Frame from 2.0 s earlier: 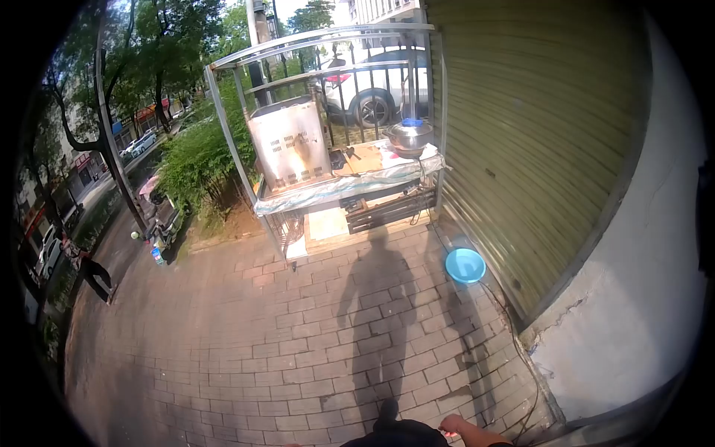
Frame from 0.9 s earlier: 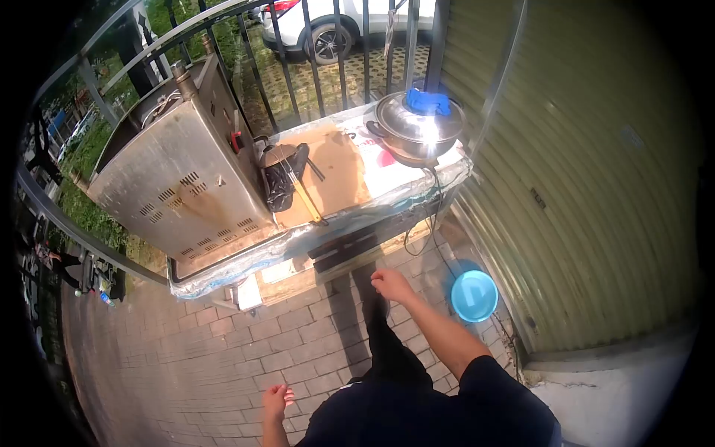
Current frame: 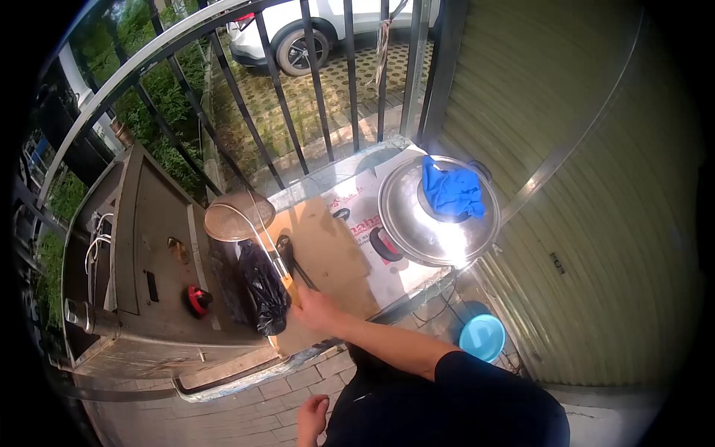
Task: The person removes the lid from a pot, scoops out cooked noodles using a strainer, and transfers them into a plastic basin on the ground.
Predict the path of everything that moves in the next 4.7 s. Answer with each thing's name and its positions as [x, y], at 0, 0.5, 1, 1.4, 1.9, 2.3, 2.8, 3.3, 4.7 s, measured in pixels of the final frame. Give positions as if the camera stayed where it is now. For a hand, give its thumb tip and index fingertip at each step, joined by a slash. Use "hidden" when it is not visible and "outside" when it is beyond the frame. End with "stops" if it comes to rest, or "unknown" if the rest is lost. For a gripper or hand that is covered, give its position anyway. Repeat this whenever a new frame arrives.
mesh strainer with wooden handle: [250, 227] [566, 186] [520, 225] [498, 187] [457, 150] [461, 162] [428, 184] [444, 211] [440, 218]
round steel pot lid: [439, 209] [439, 209] [440, 209] [379, 158] [259, 197] [276, 263] [294, 273] stops
blue cloth: [451, 191] [451, 191] [455, 192] [378, 130] [261, 164] [281, 243] [294, 259] [284, 265] [284, 265]
large scoop of pale yellow noodles: hidden hidden hidden [432, 217] [432, 217] [432, 217] [432, 217] [432, 217] [412, 220]
left hand: [326, 399]/[326, 397] [441, 211]/[437, 197] [455, 190]/[451, 184] [382, 141]/[371, 129] [246, 185]/[238, 180] [271, 248]/[268, 240] [292, 266]/[285, 253] [378, 237]/[374, 242] [377, 240]/[378, 247]
right hand: [296, 305]/[304, 297] [523, 291]/[531, 264] [547, 319]/[554, 298] [544, 288]/[542, 266] [511, 259]/[503, 237] [523, 243]/[520, 226] [492, 225]/[485, 197] [520, 251]/[502, 226] [475, 256]/[465, 254]

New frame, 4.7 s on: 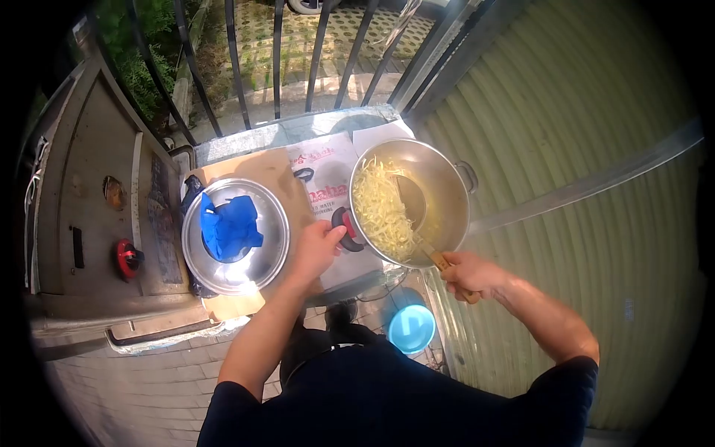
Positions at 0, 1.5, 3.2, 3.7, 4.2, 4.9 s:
mesh strainer with wooden handle: [409, 210] [447, 211] [462, 207] stops
large scoop of pale yellow noodles: [382, 208] [423, 186] [444, 170] stops
right hand: [445, 275]/[434, 268] [494, 267]/[476, 259] [513, 271]/[494, 256] [514, 274]/[495, 259] stops

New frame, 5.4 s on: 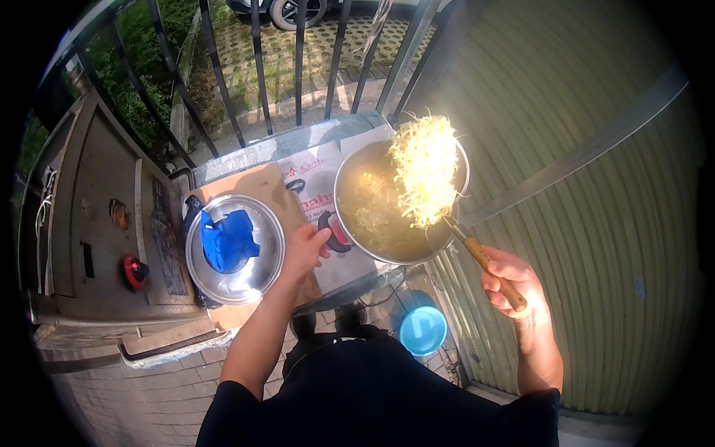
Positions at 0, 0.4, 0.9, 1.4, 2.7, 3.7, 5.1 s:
mesh strainer with wooden handle: [440, 201] [438, 201] [435, 206] [433, 211] [426, 213] [449, 233] [443, 340]
large scoop of pale yellow noodles: [425, 169] [424, 168] [422, 175] [418, 182] [413, 183] [440, 197] [426, 335]
left hand: [327, 231]/[328, 240] [328, 230]/[328, 239] [328, 230]/[328, 239] [327, 231]/[328, 239] [327, 231]/[328, 237] [328, 231]/[328, 238] [311, 218]/[303, 217]
right hand: [495, 262]/[479, 250] [493, 262]/[477, 249] [490, 264]/[474, 252] [482, 268]/[467, 256] [470, 273]/[457, 262] [485, 303]/[472, 291] [430, 354]/[435, 353]

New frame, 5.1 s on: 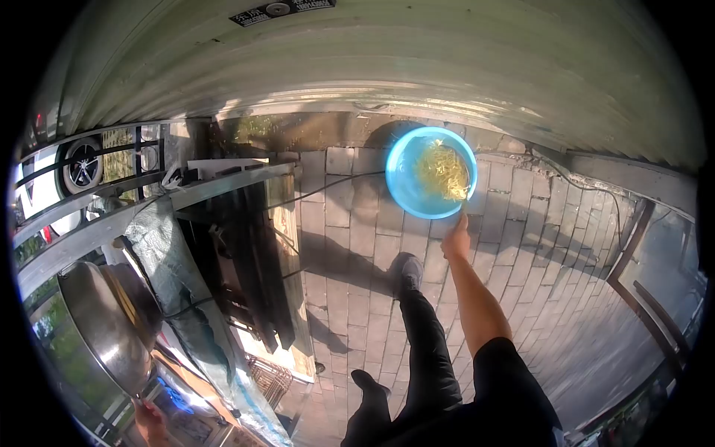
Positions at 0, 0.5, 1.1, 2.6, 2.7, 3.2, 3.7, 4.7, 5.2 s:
mesh strainer with wooden handle: [452, 181] [463, 164] [500, 213] [85, 391] [73, 372] [73, 384] [73, 375] [101, 374] [78, 369]
small scoop of pale yellow noodles: hidden hidden hidden [102, 414] [102, 414] [96, 409] [97, 401] [110, 388] [84, 388]
right hand: [452, 228]/[461, 213] [459, 238]/[470, 215] [499, 317]/[505, 286] unknown

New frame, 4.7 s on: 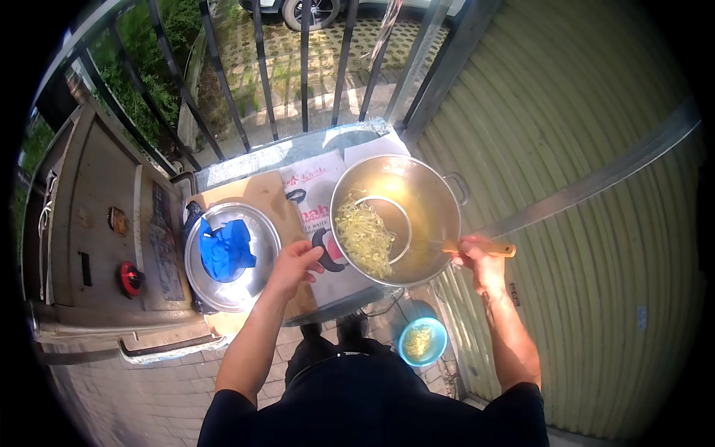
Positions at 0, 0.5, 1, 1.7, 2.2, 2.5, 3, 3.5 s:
mesh strainer with wooden handle: [389, 231] [424, 220] [407, 203] [387, 232] [418, 224] [418, 229] [488, 284] [497, 351]
small scoop of pale yellow noodles: [364, 235] [402, 215] [383, 198] [365, 226] [393, 212] [396, 216] [479, 269] [497, 343]
right hand: [466, 245]/[464, 239] [504, 248]/[502, 244] [446, 239]/[449, 235] [466, 262]/[464, 259] [492, 266]/[491, 265] [488, 277]/[486, 274] [539, 347]/[535, 346] [502, 389]/[501, 390]

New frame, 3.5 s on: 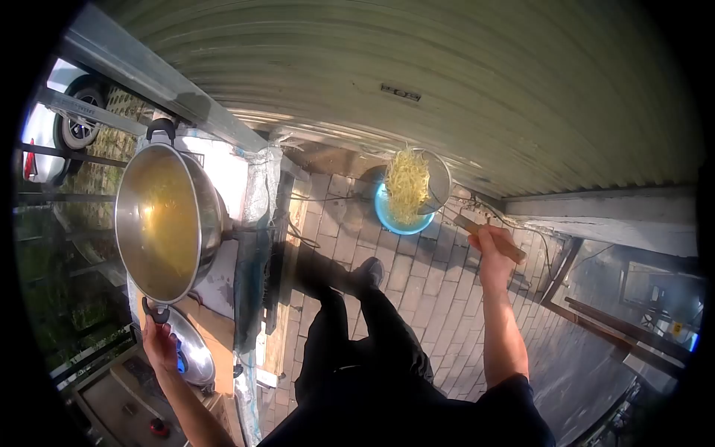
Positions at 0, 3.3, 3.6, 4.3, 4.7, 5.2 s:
mesh strainer with wooden handle: [427, 188] hidden [409, 199] [425, 205] [436, 200] [444, 215]
small scoop of pale yellow noodles: [408, 184] [399, 201] stops

